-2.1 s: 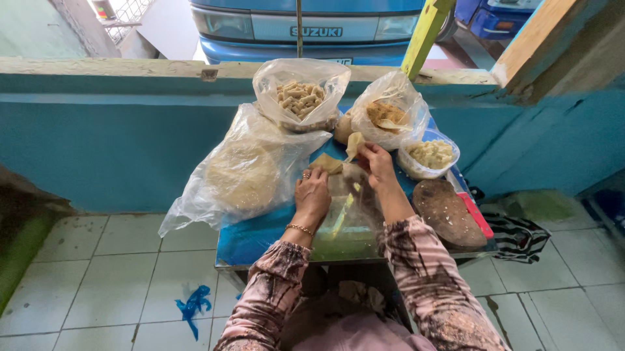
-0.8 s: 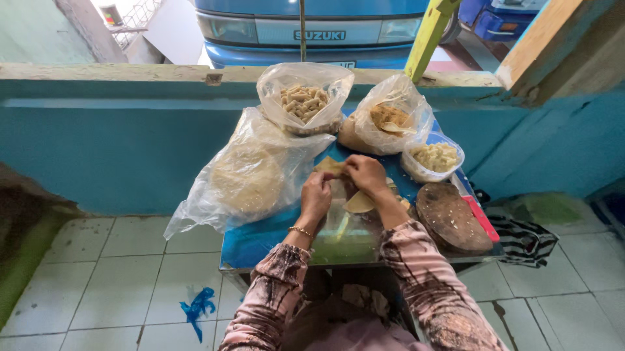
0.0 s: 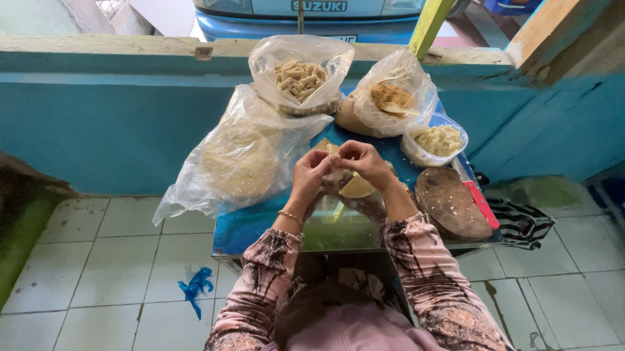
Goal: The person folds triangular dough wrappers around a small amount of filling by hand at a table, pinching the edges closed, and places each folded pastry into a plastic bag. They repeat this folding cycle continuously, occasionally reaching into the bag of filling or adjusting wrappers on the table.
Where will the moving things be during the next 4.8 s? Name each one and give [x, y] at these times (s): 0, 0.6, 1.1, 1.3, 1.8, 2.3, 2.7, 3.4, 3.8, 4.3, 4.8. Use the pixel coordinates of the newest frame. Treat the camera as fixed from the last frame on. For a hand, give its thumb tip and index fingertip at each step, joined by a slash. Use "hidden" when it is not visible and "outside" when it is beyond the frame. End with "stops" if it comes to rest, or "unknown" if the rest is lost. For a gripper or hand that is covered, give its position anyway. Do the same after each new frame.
triangular dough wrapper: hidden [335, 163] [392, 174] [383, 182] [356, 205] stops
triangular dough wrapper: [333, 155] [329, 165] [317, 160] [319, 160] [341, 172] [360, 224] [364, 223] stops
left hand: [331, 156]/[332, 157] [325, 154]/[325, 153] [312, 150]/[311, 149] [314, 149]/[312, 148] [331, 166]/[331, 164] [349, 215]/[347, 212] [348, 219]/[352, 209] [347, 211]/[348, 203] [347, 213]/[348, 205] [347, 220]/[348, 214] [348, 217]/[348, 213]
right hand: [337, 161]/[339, 158] [342, 151]/[339, 149] [404, 172]/[397, 165] [378, 190]/[374, 184] [369, 203]/[367, 190] [367, 214]/[365, 209] [373, 205]/[375, 200] [425, 161]/[430, 153] [425, 157]/[434, 142] [373, 220]/[353, 203] [372, 197]/[358, 184]

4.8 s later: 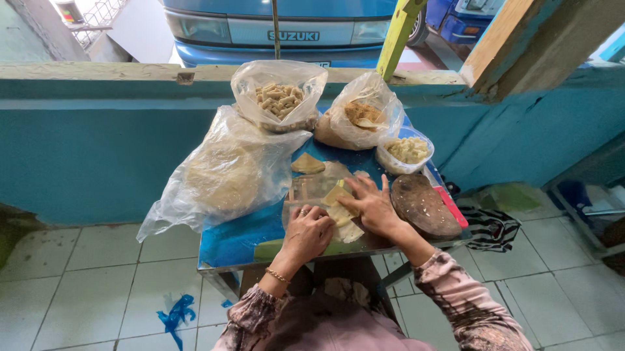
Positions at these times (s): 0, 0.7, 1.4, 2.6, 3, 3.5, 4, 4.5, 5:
small pale plastic spoon: [368, 124] [368, 124] [368, 124] [368, 124] [368, 124] [369, 124] [372, 124] [358, 198] [351, 227]
left hand: [332, 228]/[331, 225] [330, 227]/[332, 223] [331, 228]/[331, 226] [332, 227]/[332, 224] [333, 228]/[333, 226] [332, 232]/[333, 226] [338, 251]/[335, 247] [325, 238]/[327, 228] [334, 250]/[342, 235]
right hand: [353, 208]/[339, 197] [357, 197]/[345, 185] [355, 206]/[343, 196] [360, 189]/[353, 179] [408, 184]/[405, 166] [373, 127]/[382, 123] [380, 121]/[379, 122] [375, 198]/[374, 194] [362, 229]/[361, 224]

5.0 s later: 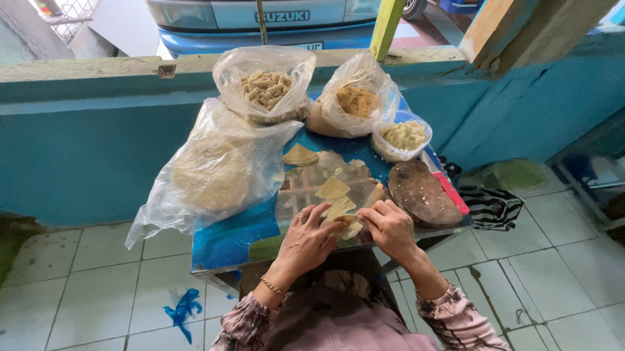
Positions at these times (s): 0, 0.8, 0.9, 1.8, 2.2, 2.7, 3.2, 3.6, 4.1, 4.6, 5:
small pale plastic spoon: [349, 218] [380, 123] [376, 106] hidden hidden hidden hidden hidden hidden hidden hidden
left hand: [334, 241]/[341, 225] [329, 231]/[319, 231] [329, 231]/[322, 231] [335, 236]/[333, 227] [333, 229]/[332, 227] [330, 229]/[326, 223] [339, 231]/[339, 222] [338, 234]/[336, 231] [334, 235]/[334, 235] [337, 239]/[334, 236] [336, 231]/[333, 231]
right hand: [361, 218]/[360, 213] [389, 113]/[389, 120] [383, 101]/[384, 101] [355, 229]/[360, 221] [356, 226]/[361, 221] [359, 224]/[363, 221] [353, 225]/[354, 215] [348, 239]/[344, 224] [344, 236]/[344, 232] [344, 242]/[342, 233] [346, 231]/[345, 225]

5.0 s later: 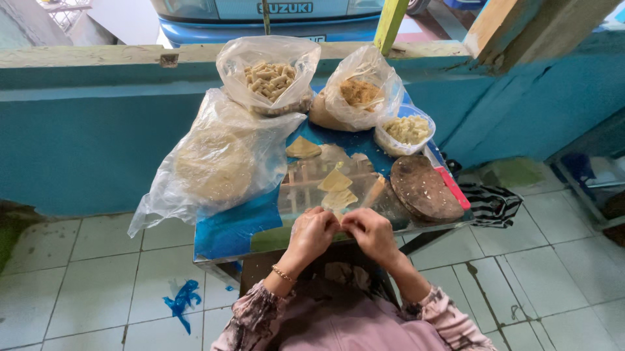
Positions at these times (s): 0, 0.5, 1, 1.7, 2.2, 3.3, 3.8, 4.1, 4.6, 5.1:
small pale plastic spoon: hidden hidden hidden hidden [373, 104] [377, 98] [364, 131] [345, 189] stops
left hand: [336, 224]/[333, 225] [338, 230]/[333, 231] [337, 229]/[335, 229] [336, 222]/[337, 222] [321, 207]/[325, 203] [328, 216]/[332, 214] [317, 202]/[320, 198] [326, 201]/[333, 192] [329, 212]/[341, 195] [325, 208]/[329, 198]
right hand: [346, 225]/[346, 219] [343, 227]/[346, 223] [345, 226]/[346, 221] [347, 231]/[346, 218] [338, 119]/[336, 116] [379, 90]/[381, 93] [377, 130]/[374, 131] [357, 187]/[357, 184] stops

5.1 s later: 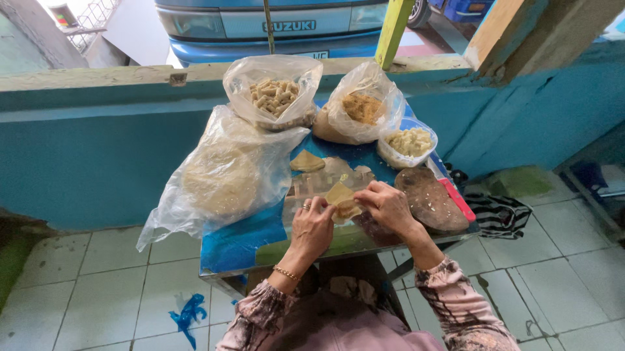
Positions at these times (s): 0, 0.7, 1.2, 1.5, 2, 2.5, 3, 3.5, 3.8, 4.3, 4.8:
small pale plastic spoon: [347, 204] [375, 127] [366, 113] stops
left hand: [330, 220]/[333, 209] [330, 218]/[324, 216] [332, 217]/[326, 217] [332, 214]/[326, 212] [337, 214]/[334, 210] [339, 215]/[337, 213] [339, 214]/[338, 213] [343, 218]/[341, 214] [337, 213]/[338, 212] [342, 222]/[341, 223] [339, 224]/[340, 222]
right hand: [360, 201]/[357, 196] [391, 127]/[390, 126] [360, 207]/[363, 204] [354, 209]/[357, 204] [350, 210]/[355, 205] [354, 206]/[358, 203] [355, 205]/[359, 201] [353, 219]/[354, 206] [346, 218]/[344, 208] [345, 228]/[350, 223] [347, 224]/[348, 220]

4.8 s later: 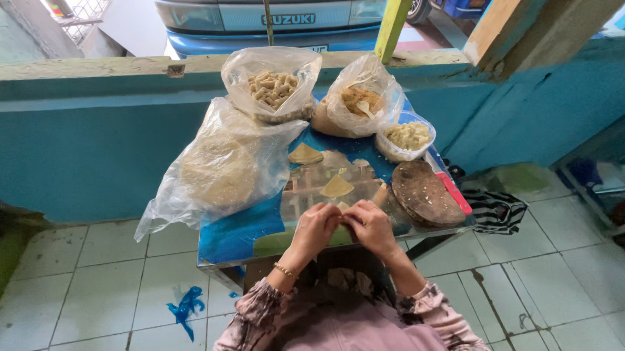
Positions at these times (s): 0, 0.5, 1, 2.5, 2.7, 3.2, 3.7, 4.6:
small pale plastic spoon: [364, 107] [364, 107] [364, 107] [364, 107] [368, 105] [381, 108] [345, 182] [379, 109]
left hand: [337, 218]/[337, 216] [340, 219]/[336, 218] [339, 219]/[337, 221] [333, 210]/[338, 197] [330, 208]/[334, 199] [329, 208]/[332, 200] [323, 199]/[326, 185] [322, 191]/[318, 192]
right hand: [344, 218]/[345, 214] [346, 227]/[347, 221] [349, 222]/[349, 213] [371, 112]/[383, 109] [377, 103]/[381, 105] [397, 103]/[396, 106] [366, 175]/[366, 174] [389, 111]/[385, 114]

